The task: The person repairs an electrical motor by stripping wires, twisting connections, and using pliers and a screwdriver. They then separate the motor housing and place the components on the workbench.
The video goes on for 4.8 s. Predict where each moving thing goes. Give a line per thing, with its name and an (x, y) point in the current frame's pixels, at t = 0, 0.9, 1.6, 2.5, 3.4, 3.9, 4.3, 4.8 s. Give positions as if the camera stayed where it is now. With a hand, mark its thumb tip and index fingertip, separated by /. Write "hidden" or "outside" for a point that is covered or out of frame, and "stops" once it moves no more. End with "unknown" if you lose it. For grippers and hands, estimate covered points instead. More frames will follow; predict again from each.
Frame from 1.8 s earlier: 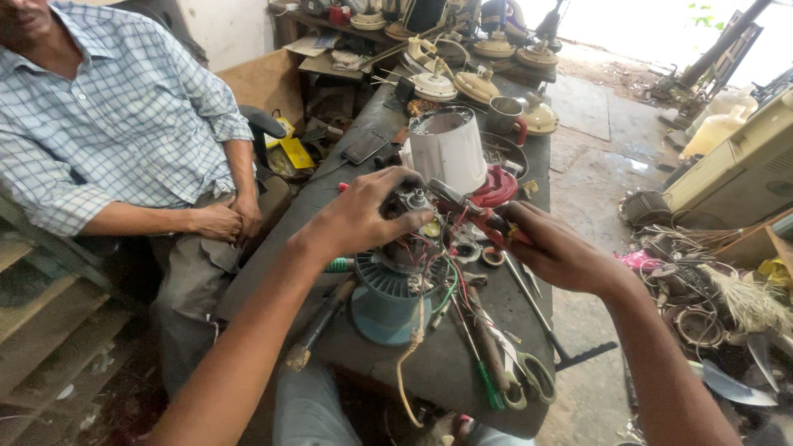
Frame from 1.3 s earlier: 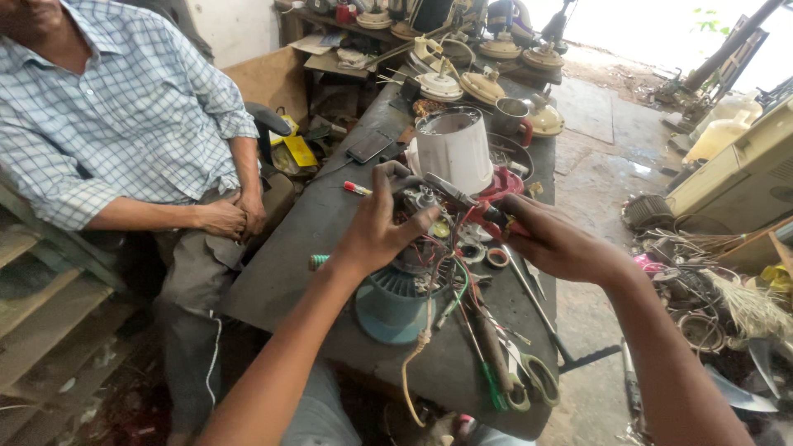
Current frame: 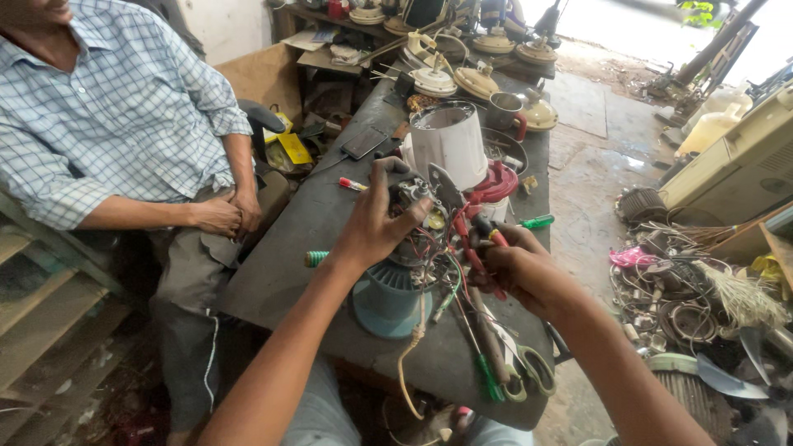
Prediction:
red-handled pliers: (463, 217) (475, 212) (476, 213) (533, 292) (526, 306) (555, 361) stops
electric motor with wires: (416, 224) (421, 224) (424, 226) stops
green wire: (451, 291) (451, 291) (451, 291) (451, 291) (451, 291) (451, 291) (448, 283) (445, 273)
left hand: (426, 204)/(401, 174) (431, 202)/(407, 173) (435, 206)/(414, 169) (442, 219)/(436, 191) (442, 326)/(436, 306) (455, 310)/(443, 294) (443, 312)/(429, 293) (434, 307)/(419, 286)
right hand: (482, 258)/(472, 237) (491, 249)/(478, 245) (502, 245)/(489, 228) (539, 318)/(529, 309) (522, 334)/(521, 311) (506, 393)/(512, 379) (450, 306)/(468, 299) (451, 310)/(453, 293)

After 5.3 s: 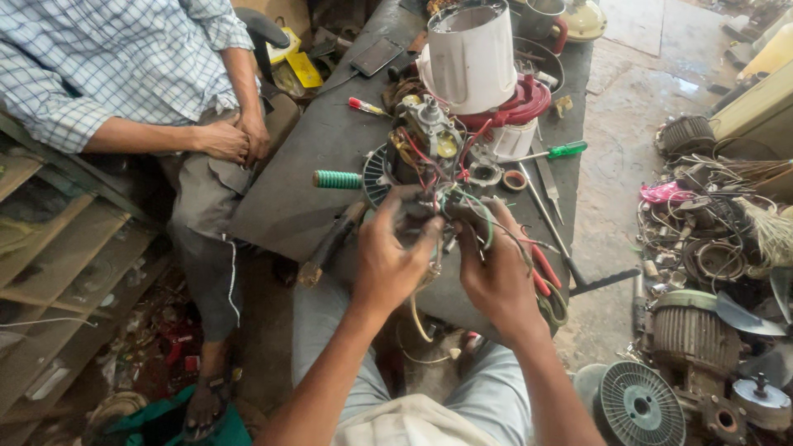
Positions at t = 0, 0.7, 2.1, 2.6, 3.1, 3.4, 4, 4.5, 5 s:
green-handled scissors: (550, 304) (550, 304) (550, 304) (550, 304) (550, 304) (531, 286) (544, 277) (539, 284) (604, 325)
green wire: (468, 202) (471, 197) (441, 209) (449, 202) (364, 314) (378, 312) (405, 307) (421, 319) (436, 288)
left hand: (439, 221)/(431, 197) (452, 211)/(439, 197) (424, 262)/(412, 257) (424, 240)/(428, 230) (389, 255)/(393, 260) (396, 239)/(399, 221) (429, 221)/(420, 218) (426, 236)/(419, 243) (436, 245)/(418, 259)
right hand: (463, 226)/(452, 209) (463, 223)/(463, 205) (464, 175)/(485, 153) (464, 169)/(480, 158) (509, 258)/(511, 222) (535, 296)/(540, 265) (534, 298)/(540, 281) (542, 310)/(557, 285) (608, 372)/(604, 322)

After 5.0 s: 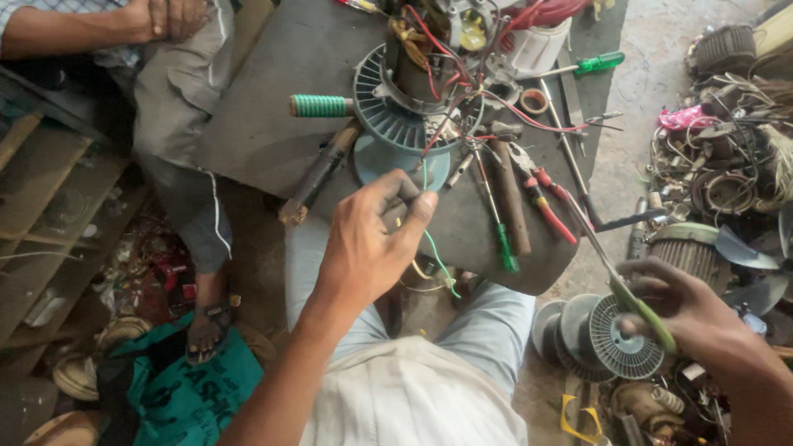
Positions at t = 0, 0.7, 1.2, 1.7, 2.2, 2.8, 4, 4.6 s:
green-handled scissors: (618, 282) (509, 202) (496, 187) (494, 198) (485, 194) (479, 201) (572, 213) (559, 199)
green wire: (432, 242) (424, 223) (420, 200) (412, 195) (415, 195) (418, 205) hidden hidden
left hand: (434, 196)/(412, 211) (432, 224)/(412, 228) (427, 219)/(413, 200) (421, 216)/(400, 212) (418, 218)/(401, 220) (426, 227)/(412, 225) (442, 299)/(440, 278) (438, 220)/(416, 184)
right hand: (612, 327)/(613, 272) (554, 231)/(489, 210) (544, 197)/(491, 197) (529, 230)/(490, 208) (518, 208)/(485, 208) (485, 229)/(472, 212) (580, 242)/(589, 218) (521, 265)/(518, 251)

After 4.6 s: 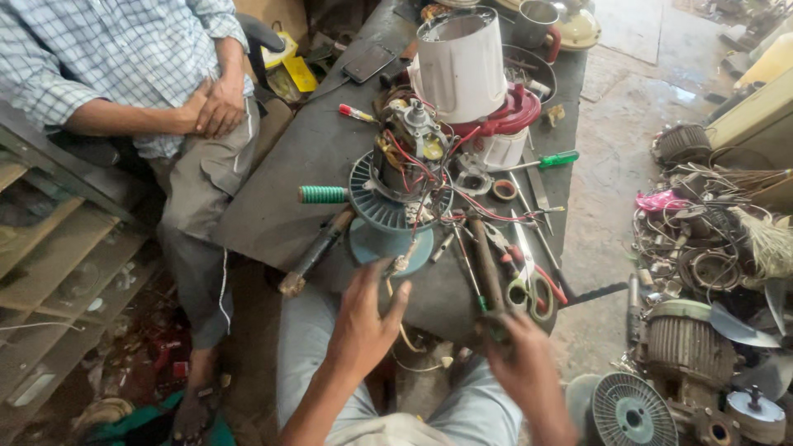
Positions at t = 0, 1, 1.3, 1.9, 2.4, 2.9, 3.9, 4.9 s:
electric motor with wires: (410, 150) (414, 138) (419, 148) (433, 175) (526, 218) (527, 267) (474, 328) (494, 315)
blue plastic spool: (393, 217) (385, 199) (383, 199) (381, 215) (412, 200) (295, 126) (297, 128) outside
left hand: (405, 288)/(387, 258) (412, 234)/(342, 176) (411, 209)/(358, 162) (400, 231)/(352, 184) (415, 244)/(395, 176) (312, 128)/(292, 108) (315, 164)/(269, 109) outside
right hand: (484, 331)/(482, 318) (378, 188)/(365, 57) (403, 198)/(336, 99) (408, 221)/(354, 153) (510, 279)/(494, 191) (498, 306)/(518, 228) (454, 351)/(485, 297) (463, 333)/(483, 291)

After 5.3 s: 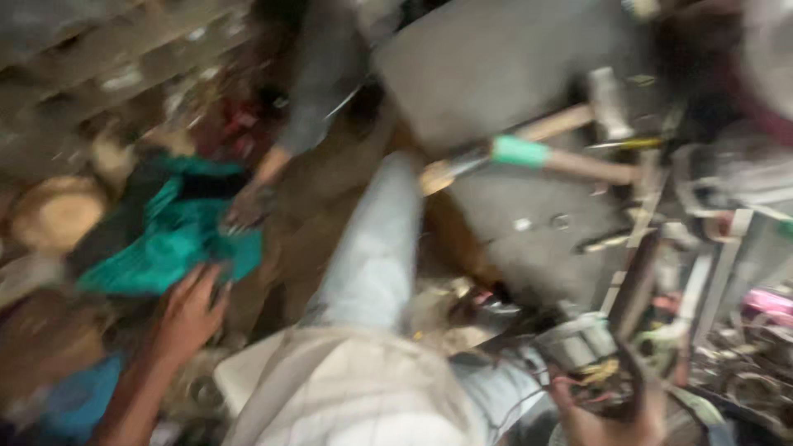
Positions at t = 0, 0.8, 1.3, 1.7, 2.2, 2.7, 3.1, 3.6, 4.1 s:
electric motor with wires: (585, 361) (551, 352) (554, 358) (549, 355) (545, 354) (553, 356) (565, 285) (563, 277) (590, 203)
hammer with green ribbed grip: (580, 164) (561, 195) (542, 195) (537, 103) (518, 69) (506, 74) (515, 49) (525, 69) (517, 77)
large hammer with black-taped handle: (539, 129) (535, 139) (529, 142) (522, 48) (501, 18) (493, 23) (494, 3) (507, 20) (502, 25)
left hand: (229, 286)/(228, 262) (520, 214)/(526, 174) (496, 221)/(493, 185) (485, 147)/(480, 104) (480, 108)/(489, 40) (472, 116)/(476, 67) (475, 93)/(482, 45) (490, 105)/(499, 60) (484, 113)/(491, 69)
right hand: (557, 375)/(614, 347) (539, 375)/(611, 351) (543, 382)/(617, 358) (536, 379)/(606, 351) (532, 377)/(600, 350) (538, 382)/(616, 351) (560, 286)/(641, 265) (568, 281)/(641, 256) (599, 196)/(679, 188)

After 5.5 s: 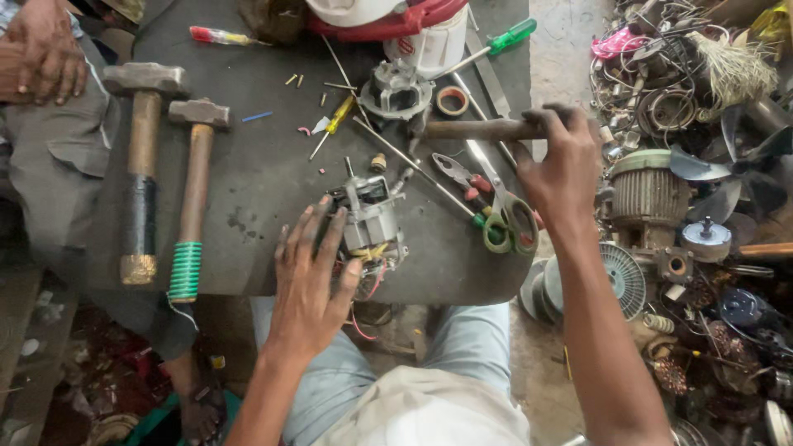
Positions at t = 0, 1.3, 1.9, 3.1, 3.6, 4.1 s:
large hammer with black-taped handle: (141, 173) (141, 173) (141, 173) (125, 142) (92, 119) (97, 94)
white plastic mixer housing: (357, 10) (357, 10) outside (233, 290) (202, 284) (185, 179)
left hand: (355, 265)/(336, 210) (255, 168)/(268, 161) (237, 180)/(235, 168) (174, 244)/(123, 198) (128, 205)/(80, 144) (140, 191)/(96, 132)
right hand: (521, 149)/(529, 115) outside outside (226, 422)/(275, 366) (174, 429)/(213, 373) (117, 275)/(158, 216)

